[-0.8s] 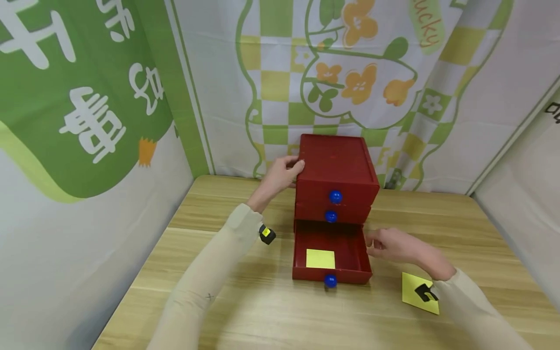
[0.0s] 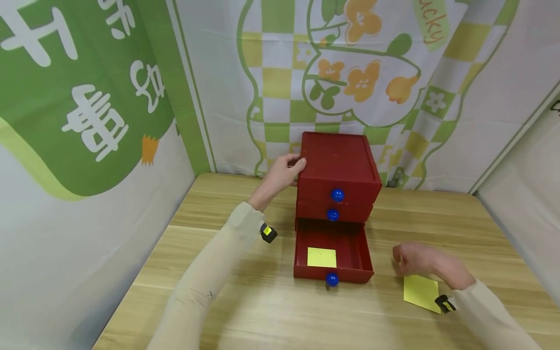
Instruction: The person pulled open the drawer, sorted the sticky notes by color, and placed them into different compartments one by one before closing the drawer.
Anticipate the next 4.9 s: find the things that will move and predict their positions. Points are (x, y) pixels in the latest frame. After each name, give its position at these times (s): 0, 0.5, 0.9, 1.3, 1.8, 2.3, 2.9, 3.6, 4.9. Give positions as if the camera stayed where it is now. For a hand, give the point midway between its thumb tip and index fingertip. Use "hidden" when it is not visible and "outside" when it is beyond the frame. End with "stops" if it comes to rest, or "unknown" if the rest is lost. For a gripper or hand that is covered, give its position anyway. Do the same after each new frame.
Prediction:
yellow sticky note: (422, 293) (422, 293) (418, 291) (419, 292) (417, 292) (416, 273) (412, 242) (381, 226) (343, 248)
right hand: (387, 268) (390, 274) (398, 276) (400, 277) (403, 269) (400, 256) (402, 227) (376, 215) (337, 235)

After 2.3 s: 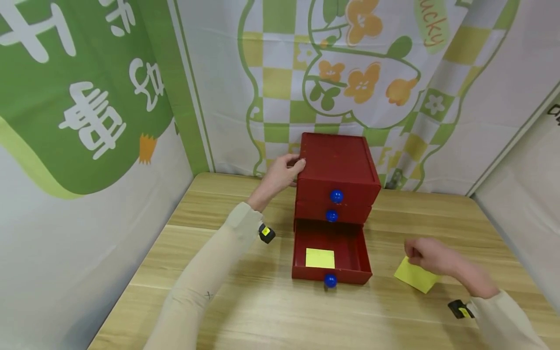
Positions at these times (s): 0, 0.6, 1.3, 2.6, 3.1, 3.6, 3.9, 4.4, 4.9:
yellow sticky note: (417, 275) (413, 243) (383, 227) (343, 248) stops
right hand: (399, 258) (401, 229) (376, 216) (336, 236) (334, 235) (340, 234) (335, 240) (330, 253) (321, 266)

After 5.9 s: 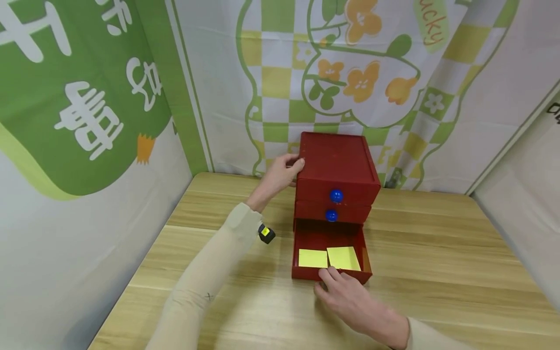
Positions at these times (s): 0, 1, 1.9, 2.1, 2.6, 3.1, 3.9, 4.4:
red drawer with blue knob: (331, 258) (331, 257) (331, 251) (331, 248) (329, 241) (328, 233) (327, 228) (327, 228)
right hand: (318, 287) (323, 288) (322, 278) (322, 272) (318, 258) (316, 248) (315, 234) (315, 232)

